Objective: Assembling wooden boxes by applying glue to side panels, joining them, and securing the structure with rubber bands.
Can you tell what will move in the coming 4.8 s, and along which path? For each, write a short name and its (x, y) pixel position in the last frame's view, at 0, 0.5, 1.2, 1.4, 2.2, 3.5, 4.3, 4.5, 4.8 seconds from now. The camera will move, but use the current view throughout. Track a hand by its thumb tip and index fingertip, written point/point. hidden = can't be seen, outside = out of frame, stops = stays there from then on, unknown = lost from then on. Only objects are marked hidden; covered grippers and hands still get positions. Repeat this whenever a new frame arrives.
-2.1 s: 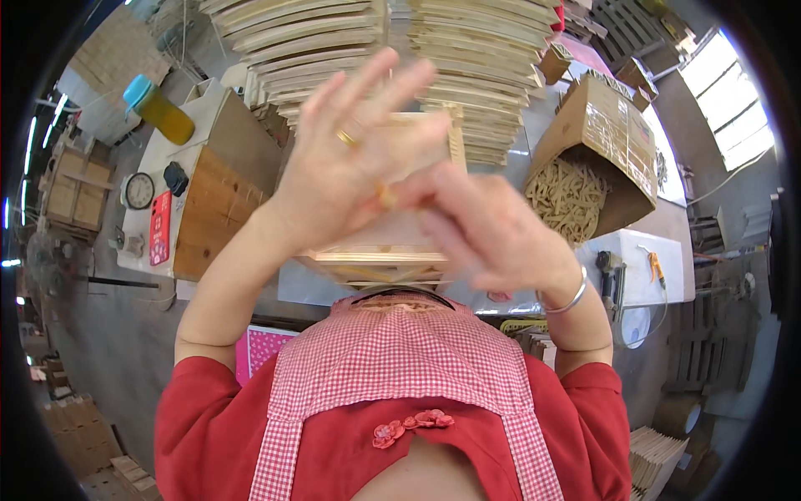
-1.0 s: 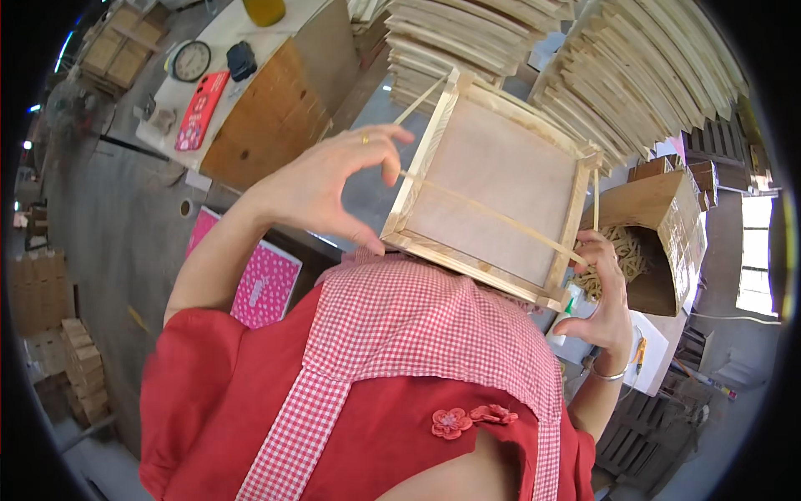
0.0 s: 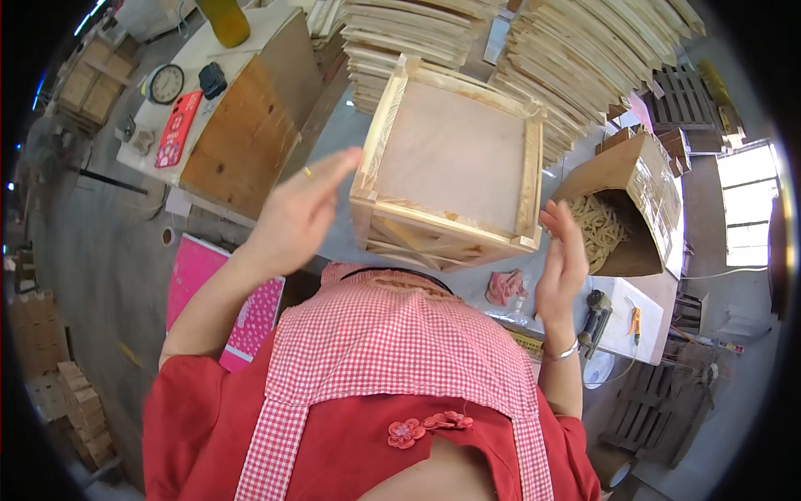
tapered wooden box: (451, 169) (449, 161) (429, 151) (416, 154) (426, 172) (468, 172) (461, 177) (476, 179) (487, 191)
tan rubber band: hidden hidden hidden hidden hidden hidden hidden (519, 234) (535, 250)
left hand: (340, 192)/(345, 143) (383, 112)/(386, 85) (352, 96)/(355, 85) (336, 105)/(341, 101) (361, 173)/(387, 186) (337, 163)/(368, 154) (495, 289)/(540, 245) (491, 288)/(537, 242) (490, 286)/(533, 239)
right hand: (550, 239)/(561, 201) (543, 172)/(543, 139) (509, 156)/(514, 128) (496, 154)/(503, 132) (458, 232)/(460, 234) (525, 254)/(519, 234) (536, 226)/(507, 221) (527, 232)/(506, 240) (528, 263)/(509, 275)

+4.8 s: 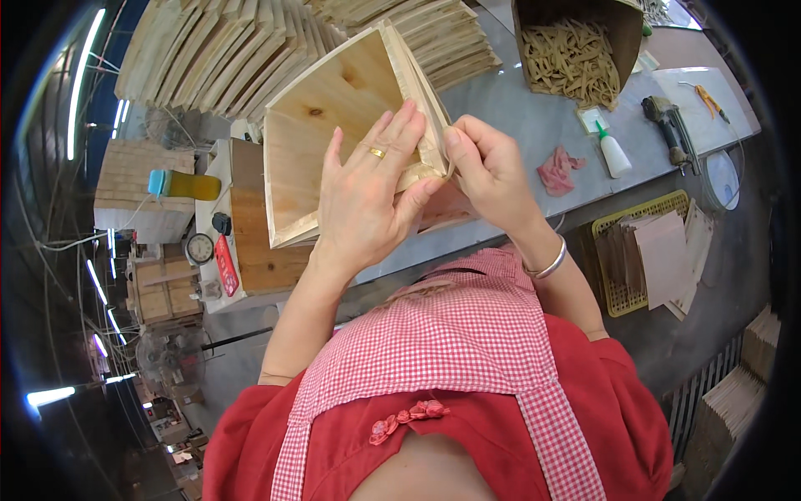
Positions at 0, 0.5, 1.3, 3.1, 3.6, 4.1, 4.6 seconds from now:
tapered wooden box: (344, 132) (367, 144) (362, 152) (322, 172) (350, 172) (364, 170) (353, 171)
tan rubber band: (443, 119) (423, 95) hidden (372, 118) (342, 138) (353, 126) (345, 128)
left hand: (435, 184)/(420, 117) (379, 71)/(360, 43) (406, 59)/(377, 38) (301, 72)/(306, 67) (298, 109)/(310, 107) (299, 90)/(297, 94) (293, 84)/(293, 90)
right hand: (446, 135)/(452, 160) (406, 54)/(416, 71) (406, 44)/(387, 31) (330, 233)/(292, 226) (294, 205)/(266, 184) (293, 113)/(297, 77) (290, 118)/(294, 81)

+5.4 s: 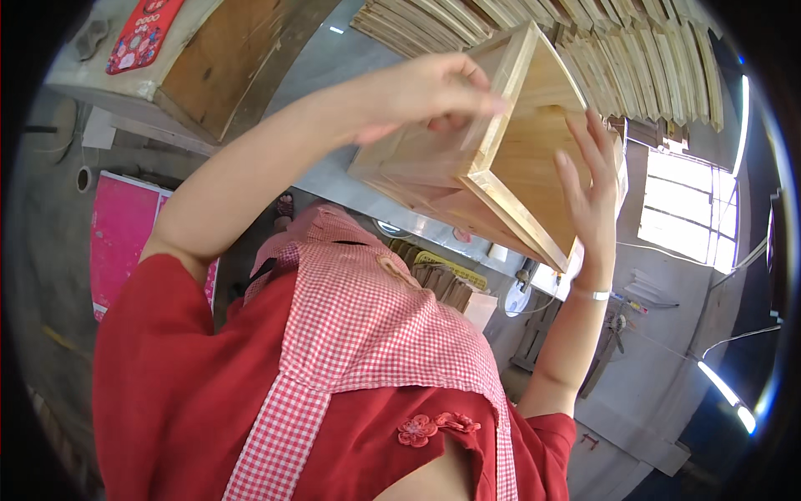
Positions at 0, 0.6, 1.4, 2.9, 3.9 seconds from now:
tapered wooden box: (482, 153) (525, 162) (302, 317) (67, 234) hidden
left hand: (500, 111)/(485, 99) (476, 126)/(469, 85) (240, 366)/(221, 328) (79, 217)/(79, 223) (215, 169)/(214, 179)
right hand: (558, 154)/(574, 118) (582, 219)/(575, 200) (440, 275)/(424, 214) (337, 219)/(337, 217) (373, 312)/(371, 310)

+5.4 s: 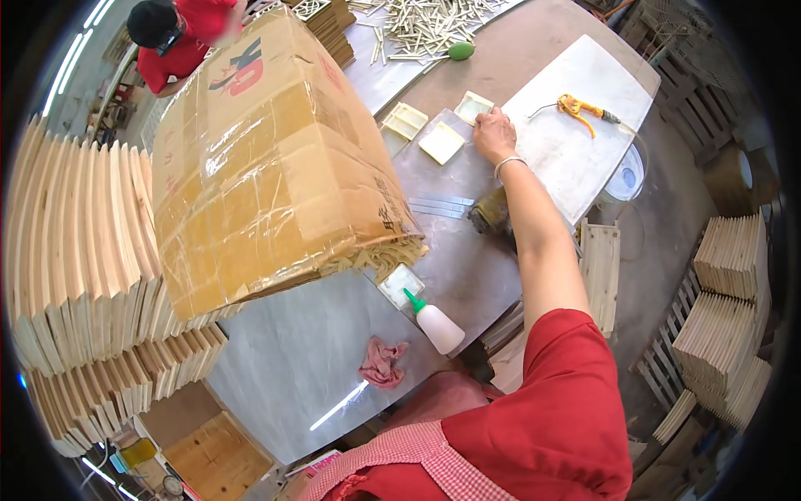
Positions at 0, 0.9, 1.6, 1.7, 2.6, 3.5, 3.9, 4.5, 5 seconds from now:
small square white tray: (473, 108) (293, 456) outside outside outside outside outside outside outside
left hand: (328, 442)/(333, 446) (244, 455)/(280, 413) outside outside outside outside outside outside/(289, 499) (268, 496)/(292, 494)
right hand: (478, 126)/(479, 120) (320, 475)/(311, 478) outside outside outside outside outside outside outside

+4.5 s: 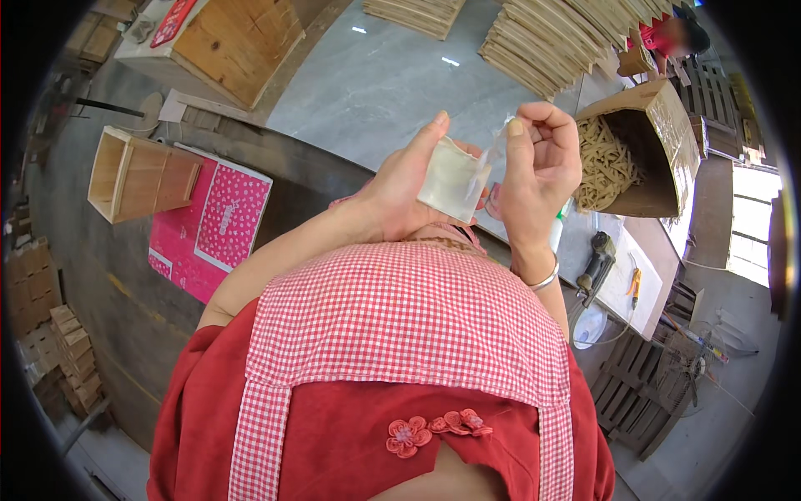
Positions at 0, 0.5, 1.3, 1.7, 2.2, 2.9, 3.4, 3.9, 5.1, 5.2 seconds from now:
small square white tray: (452, 180) (455, 182) (444, 154) (438, 155) (436, 164) (417, 126) (417, 130) (426, 121) (412, 114) (406, 107)
translucent scrap of dried glue film: (491, 150) (490, 147) (461, 149) (462, 146) (463, 142) (476, 141) (427, 117) hidden (414, 132) (416, 123)
left hand: (439, 116)/(479, 159) (440, 120)/(476, 160) (420, 97)/(471, 127) (424, 100)/(466, 127) (424, 112)/(453, 148) (378, 81)/(437, 94) (397, 80)/(455, 97) (394, 70)/(456, 90) (380, 69)/(445, 83) (375, 64)/(440, 75)
right hand: (516, 124)/(527, 107) (503, 148)/(519, 123) (466, 155)/(464, 137) (457, 148)/(457, 145) (481, 146)/(482, 143) (497, 153)/(490, 135) (445, 131)/(436, 108) (437, 139)/(435, 122) (437, 141)/(446, 139) (442, 135)/(452, 132)

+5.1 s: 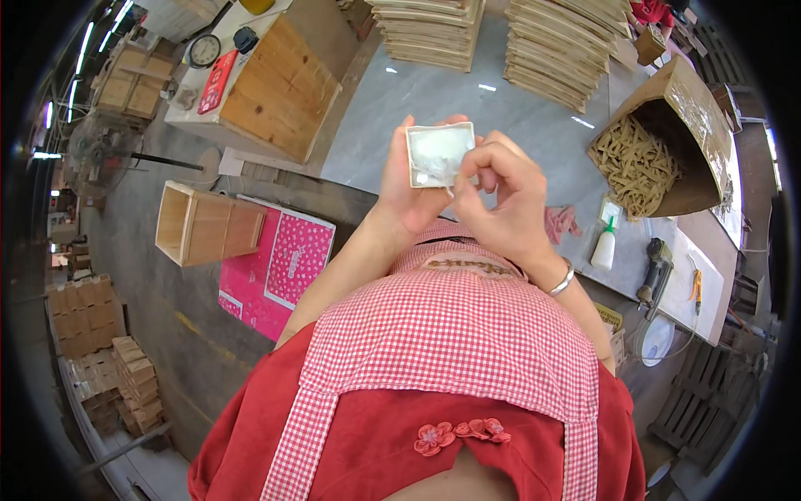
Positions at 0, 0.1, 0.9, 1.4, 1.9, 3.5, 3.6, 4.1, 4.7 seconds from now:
small square white tray: (439, 155) (432, 150) (428, 151) (466, 164) (507, 175) (503, 181) (505, 184) (503, 218) (445, 258)
translucent scrap of dried glue film: (437, 174) (437, 166) (506, 110) (613, 289) (615, 327) hidden hidden hidden hidden
left hand: (403, 118)/(462, 121) (398, 114)/(456, 115) (385, 112)/(446, 112) (450, 122)/(497, 143) (509, 141)/(535, 169) (510, 145)/(524, 171) (512, 147)/(526, 173) (513, 187)/(520, 214) (455, 225)/(456, 250)
right hand: (459, 178)/(466, 175) (463, 173)/(469, 168) (518, 134)/(520, 122) (617, 292)/(614, 292) (615, 329)/(612, 331) (606, 294)/(610, 292) (605, 293)/(608, 291) (595, 339)/(591, 338) (560, 326)/(563, 316)

